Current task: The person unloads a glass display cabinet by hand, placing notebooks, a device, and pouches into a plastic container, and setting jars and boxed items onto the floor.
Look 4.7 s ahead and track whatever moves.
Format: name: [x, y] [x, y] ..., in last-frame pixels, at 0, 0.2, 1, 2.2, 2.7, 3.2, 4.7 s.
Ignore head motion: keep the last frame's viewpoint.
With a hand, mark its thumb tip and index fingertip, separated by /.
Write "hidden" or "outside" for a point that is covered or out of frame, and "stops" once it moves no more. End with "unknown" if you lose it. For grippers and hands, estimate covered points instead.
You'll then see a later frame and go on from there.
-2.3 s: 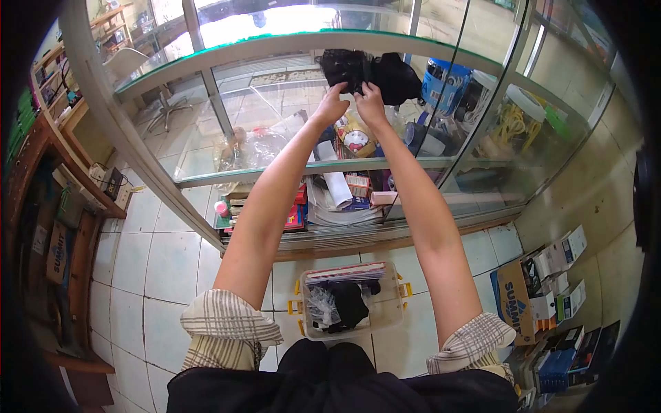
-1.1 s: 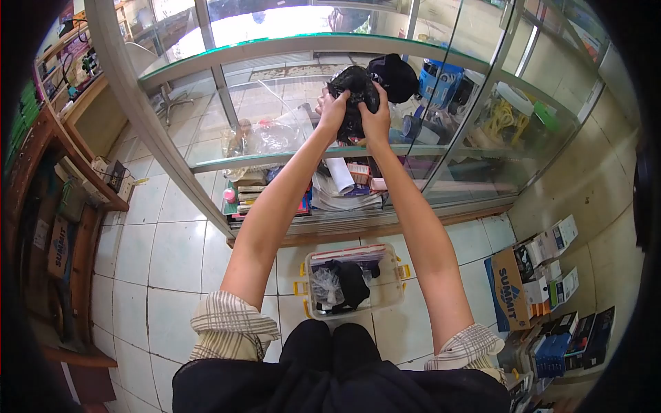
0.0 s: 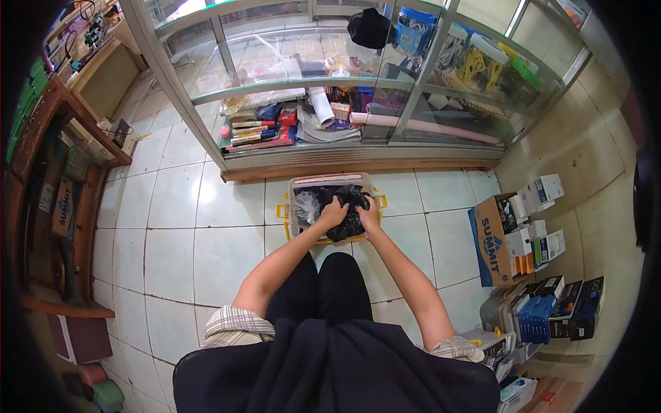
black fabric pouch: [370, 28] [370, 28] [370, 28] [358, 33] [340, 46] [339, 49] [341, 199]
left hand: [349, 204]/[334, 195] [352, 205]/[335, 200] [343, 42]/[337, 34] [335, 33]/[333, 36] [321, 31]/[307, 37] [330, 32]/[324, 31] [328, 195]/[327, 192]
right hand: [356, 207]/[365, 194] [354, 207]/[363, 197] [350, 40]/[376, 30] [349, 51]/[353, 43] [333, 51]/[350, 37] [342, 32]/[356, 27] [341, 199]/[349, 189]

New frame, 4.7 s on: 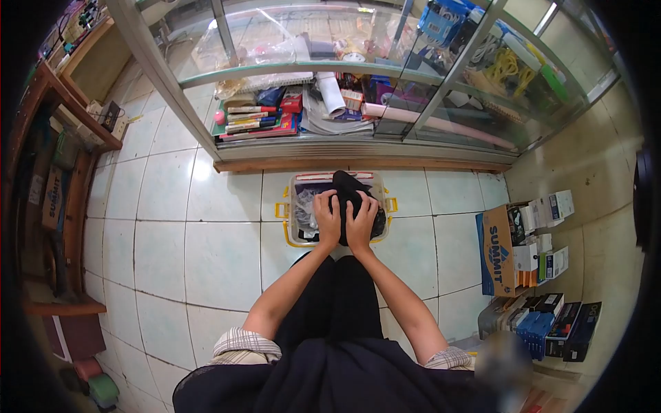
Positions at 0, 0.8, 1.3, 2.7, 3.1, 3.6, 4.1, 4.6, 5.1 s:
black plastic bag: [376, 219] [376, 219] [376, 219] [460, 312] [465, 317] [471, 317] hidden hidden hidden
black fabric pouch: [348, 201] [351, 204] [351, 204] [477, 289] [485, 298] [491, 300] [491, 301] [491, 301] hidden
clear plastic container with yellow handles: [336, 208] [336, 208] [336, 209] [461, 279] [472, 289] [477, 290] [471, 281] stops
sliding glass door with white handle: [473, 62] [473, 62] [473, 62] [473, 62] [473, 62] [473, 62] [473, 62] [473, 62] [508, 49]
left hand: [335, 197]/[333, 193] [288, 206]/[267, 180] [298, 219]/[288, 190] [437, 255]/[457, 234] [461, 261]/[481, 248] [470, 263]/[489, 248] [401, 206]/[410, 181] [386, 78]/[386, 46] outside
right hand: [350, 203]/[359, 193] [394, 193]/[421, 178] [379, 206]/[400, 189] [478, 310]/[491, 307] [479, 323]/[490, 323] [484, 323]/[494, 324] [488, 321]/[508, 321] [496, 140]/[526, 125] outside

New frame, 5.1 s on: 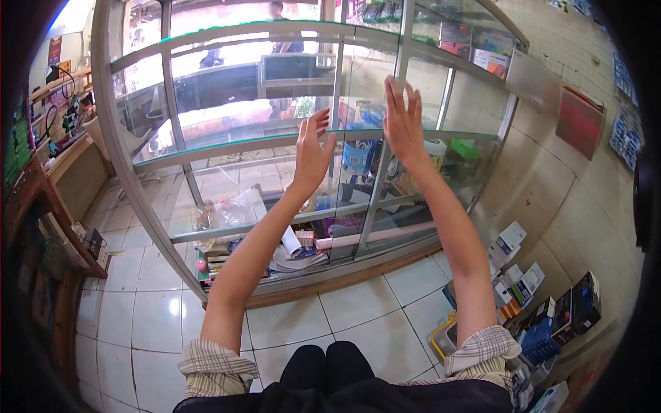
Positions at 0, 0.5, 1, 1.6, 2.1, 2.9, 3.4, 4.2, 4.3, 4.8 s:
sliding glass door with white handle: [411, 155] [408, 151] [411, 147] [406, 150] [402, 144] [350, 142] [313, 143] [308, 148] [303, 148] [296, 141]
left hand: [333, 135]/[326, 110] [358, 111]/[354, 100] [353, 109]/[351, 102] [353, 109]/[350, 103] [349, 103]/[348, 102] [254, 110]/[256, 109] [198, 119]/[201, 115] [209, 133]/[204, 123] [206, 132]/[205, 124] [198, 122]/[201, 115]
right hand: [388, 113]/[391, 82] [391, 97]/[384, 74] [386, 101]/[380, 89] [384, 99]/[382, 84] [385, 100]/[388, 74] [295, 100]/[291, 71] [236, 108]/[227, 79] [237, 111]/[250, 80] [238, 111]/[248, 85] [248, 112]/[244, 87]

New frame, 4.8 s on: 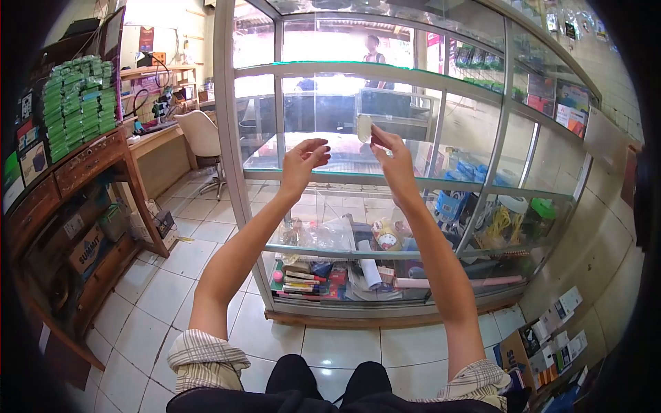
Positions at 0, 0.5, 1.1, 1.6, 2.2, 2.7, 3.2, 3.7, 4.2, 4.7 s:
sliding glass door with white handle: [398, 181] [385, 177] [353, 173] [360, 182] [427, 83] stops
sliding glass door with small metal handle: [532, 201] [532, 201] [532, 201] [532, 201] [532, 201] [532, 201] [532, 201] [532, 201] [534, 162] [523, 168]
left hand: [323, 146]/[325, 140] [300, 147]/[303, 141] [261, 145]/[260, 137] [294, 176]/[259, 151] [330, 301]/[326, 272] [402, 385]/[413, 369] [435, 371]/[440, 366] [486, 331]/[495, 322] [570, 183]/[574, 172] [554, 186]/[566, 173]
right hand: [374, 149]/[372, 125] [349, 147]/[347, 122] [304, 147]/[300, 120] [305, 161]/[297, 127] [420, 334]/[412, 321] outside [454, 411]/[453, 406] [483, 367]/[480, 363] [576, 185]/[579, 186] [576, 178]/[579, 177]

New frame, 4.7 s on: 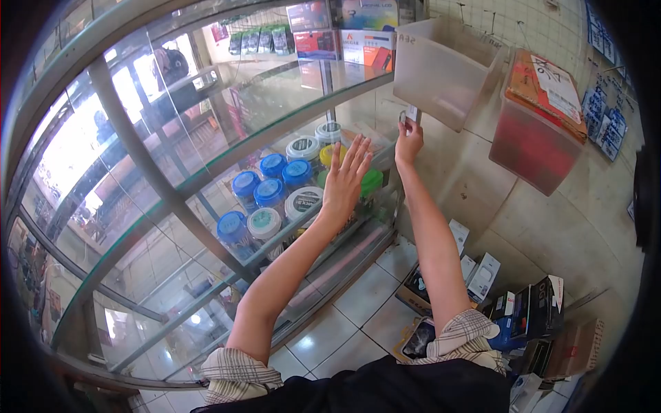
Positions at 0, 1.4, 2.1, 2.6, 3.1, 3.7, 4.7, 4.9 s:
sliding glass door with small metal handle: [299, 170] [289, 179] [282, 187] [266, 191] [223, 218] [172, 251] [154, 222] [193, 268]
left hand: [355, 178]/[370, 152] [315, 224]/[320, 189] [316, 224]/[323, 191] [311, 225]/[322, 194] [269, 257]/[267, 228] [238, 269]/[214, 249] [245, 259]/[222, 245] [265, 264]/[240, 256]
right hand: [400, 123]/[405, 119] [364, 164]/[369, 145] [356, 154]/[367, 151] [355, 155]/[363, 151] [310, 194]/[318, 186] [263, 247]/[254, 231] [303, 271]/[287, 257] [329, 282]/[319, 276]

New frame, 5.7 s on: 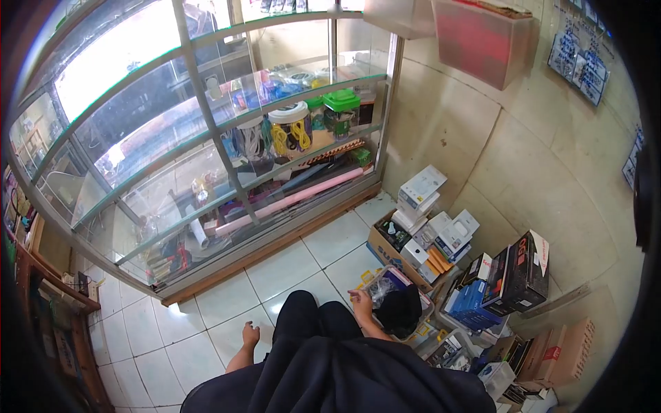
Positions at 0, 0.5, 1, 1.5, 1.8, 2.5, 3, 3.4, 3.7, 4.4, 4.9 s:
white-lidded jar of yellow cables: [290, 129] [290, 129] [290, 129] [291, 126] [292, 127] [326, 152] [349, 182] [324, 203] [329, 205] [434, 293] [427, 318]
left hand: [258, 327]/[249, 320] [267, 300]/[267, 296] [300, 191]/[285, 172] [292, 134]/[268, 131] [290, 134]/[268, 131] [309, 155]/[295, 148] [325, 186]/[315, 163] [274, 206]/[295, 184] [280, 195]/[309, 184] [405, 259]/[420, 253] [424, 289]/[434, 292]
right hand: [356, 296]/[351, 290] [342, 271]/[337, 266] [327, 185]/[327, 178] [317, 121]/[314, 117] [317, 123]/[311, 122] [354, 155]/[349, 148] [389, 187]/[375, 177] [362, 206]/[355, 193] [363, 215]/[366, 207] [407, 331]/[470, 305] [403, 331]/[441, 328]

